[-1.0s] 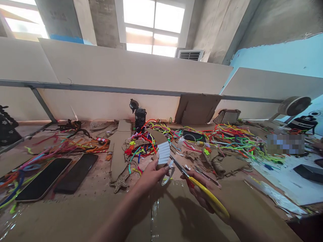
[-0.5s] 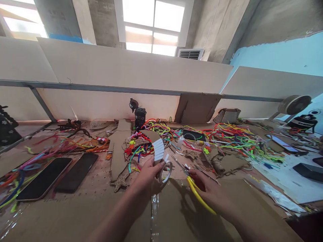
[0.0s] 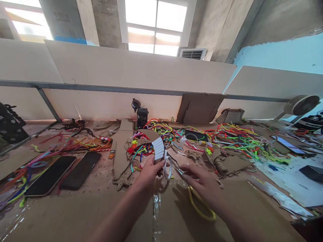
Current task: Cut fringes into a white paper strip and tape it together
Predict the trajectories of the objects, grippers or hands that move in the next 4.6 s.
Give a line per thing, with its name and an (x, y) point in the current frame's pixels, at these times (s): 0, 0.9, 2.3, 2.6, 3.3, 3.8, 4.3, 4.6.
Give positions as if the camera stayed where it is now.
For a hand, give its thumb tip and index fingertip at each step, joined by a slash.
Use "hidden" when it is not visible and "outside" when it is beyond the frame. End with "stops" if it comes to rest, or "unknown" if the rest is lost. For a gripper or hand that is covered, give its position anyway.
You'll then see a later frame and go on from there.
curved cardboard piece with white strips: (160, 144) (162, 146) (173, 149) stops
right hand: (183, 174)/(179, 169) (168, 160)/(170, 163) (168, 163)/(172, 169) stops

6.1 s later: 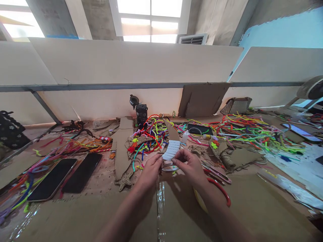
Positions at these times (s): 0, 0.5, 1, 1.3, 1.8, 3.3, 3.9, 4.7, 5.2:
curved cardboard piece with white strips: (174, 145) (174, 144) (177, 145) (176, 145) (171, 148) (161, 147) (155, 150) (153, 150) (152, 151)
scissors with red and yellow handles: (195, 190) (195, 190) (195, 190) (195, 190) (195, 190) (197, 182) (211, 181) (184, 184) (182, 182)
thin white tape roll: (170, 168) (171, 167) (170, 170) (171, 169) (168, 170) (167, 168) (169, 164) (169, 161) (170, 160)
left hand: (166, 157)/(168, 160) (167, 158)/(168, 160) (169, 158)/(170, 163) (171, 159)/(171, 164) (172, 164)/(170, 166) (169, 165)/(167, 159) (169, 160)/(166, 157) stops
right hand: (172, 159)/(176, 160) (171, 159)/(173, 155) (171, 160)/(171, 157) (171, 161)/(171, 159) (171, 161)/(168, 159) (214, 198)/(197, 180) (221, 202)/(207, 180) (183, 201)/(181, 174) (179, 194)/(178, 173)

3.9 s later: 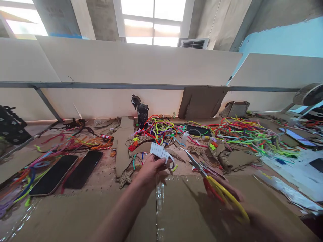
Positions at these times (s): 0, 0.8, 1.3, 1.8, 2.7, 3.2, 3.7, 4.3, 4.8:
curved cardboard piece with white strips: (155, 149) (153, 149) (153, 150) (153, 150) (146, 146) (157, 146) (165, 147) (160, 145) (161, 144)
scissors with red and yellow handles: (209, 179) (183, 182) (181, 180) (181, 180) (190, 187) (196, 186) (192, 186) stops
thin white tape roll: (169, 162) (169, 159) (170, 158) (170, 159) (161, 157) (167, 168) (170, 174) (176, 172) (176, 172)
left hand: (169, 159)/(166, 156) (167, 157)/(165, 157) (167, 157)/(165, 157) (168, 157)/(165, 157) (160, 152)/(157, 152) (169, 158)/(166, 154) (173, 165)/(174, 160) (167, 161)/(167, 154) (168, 166)/(169, 156)
right hand: (218, 200)/(205, 179) (182, 198)/(180, 173) (178, 191)/(178, 172) (178, 190)/(178, 174) (191, 203)/(183, 180) (199, 182)/(194, 175) (171, 168)/(165, 155) (171, 167)/(172, 167) (172, 166)/(173, 167)

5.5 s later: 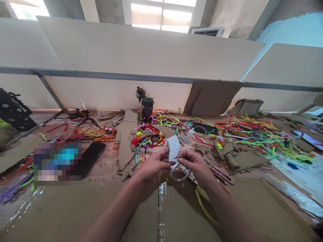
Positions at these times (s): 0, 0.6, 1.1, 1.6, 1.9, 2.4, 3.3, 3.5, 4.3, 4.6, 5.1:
curved cardboard piece with white strips: (172, 141) (172, 140) (174, 140) (174, 140) (174, 140) (173, 140) (173, 139) (173, 139) (174, 141) (168, 138) (150, 124)
thin white tape roll: (181, 171) (181, 170) (182, 170) (182, 171) (183, 171) (183, 171) (183, 171) (183, 171) (183, 171) (183, 169) (189, 158)
left hand: (174, 170)/(181, 155) (175, 170)/(181, 155) (175, 169)/(180, 155) (176, 169)/(181, 153) (179, 167)/(181, 153) (179, 166)/(181, 152) (179, 165)/(178, 152) (179, 165)/(179, 153) (182, 164)/(178, 156) (175, 160)/(172, 153) (159, 143)/(155, 137)
right hand: (177, 160)/(178, 159) (176, 158)/(177, 159) (175, 158)/(177, 159) (176, 158)/(177, 158) (176, 158)/(177, 158) (176, 158)/(177, 158) (176, 158)/(177, 159) (176, 158)/(177, 159) (175, 160)/(175, 157) (179, 162)/(177, 155) (191, 153)/(189, 152)

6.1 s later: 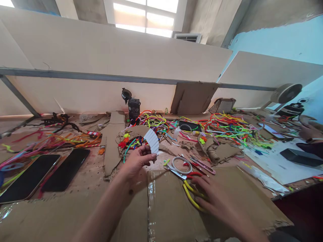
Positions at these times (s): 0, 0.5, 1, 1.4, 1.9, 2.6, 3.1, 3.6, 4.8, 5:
curved cardboard piece with white strips: (149, 136) (151, 138) (150, 139) (149, 144) (149, 148) (148, 149) (149, 149) (150, 149) (154, 145) (153, 145)
scissors with red and yellow handles: (187, 179) (187, 186) (202, 187) (188, 188) (182, 185) (180, 184) (181, 184) (185, 183) (178, 199) (178, 199)
left hand: (159, 155)/(154, 151) (161, 158)/(157, 151) (162, 158)/(157, 151) (164, 160)/(157, 156) (166, 162)/(161, 158) (167, 162)/(161, 159) (166, 160)/(160, 157) (166, 160)/(162, 158) (164, 163)/(163, 154) (163, 162)/(163, 155)
right hand: (198, 195)/(189, 184) (207, 205)/(192, 186) (216, 213)/(195, 189) (186, 206)/(183, 180) (178, 196)/(177, 177) (176, 194)/(176, 177) (177, 196)/(175, 178) (184, 195)/(177, 177) (167, 159)/(162, 157) (164, 163)/(162, 160)

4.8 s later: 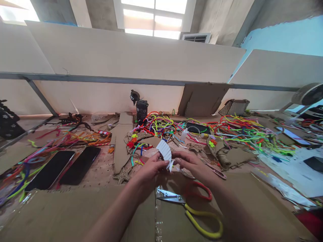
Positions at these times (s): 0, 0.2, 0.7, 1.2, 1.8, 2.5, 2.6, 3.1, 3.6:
curved cardboard piece with white strips: (161, 146) (161, 145) (163, 143) (166, 144) stops
left hand: (172, 163)/(171, 155) (171, 162)/(170, 156) (170, 166)/(170, 158) (174, 164)/(175, 158) (172, 165)/(175, 160) (172, 165)/(175, 160) (172, 165)/(175, 160) (173, 165)/(176, 159) (175, 164)/(178, 158)
right hand: (175, 160)/(169, 158) (172, 164)/(170, 161) (174, 163)/(175, 165) stops

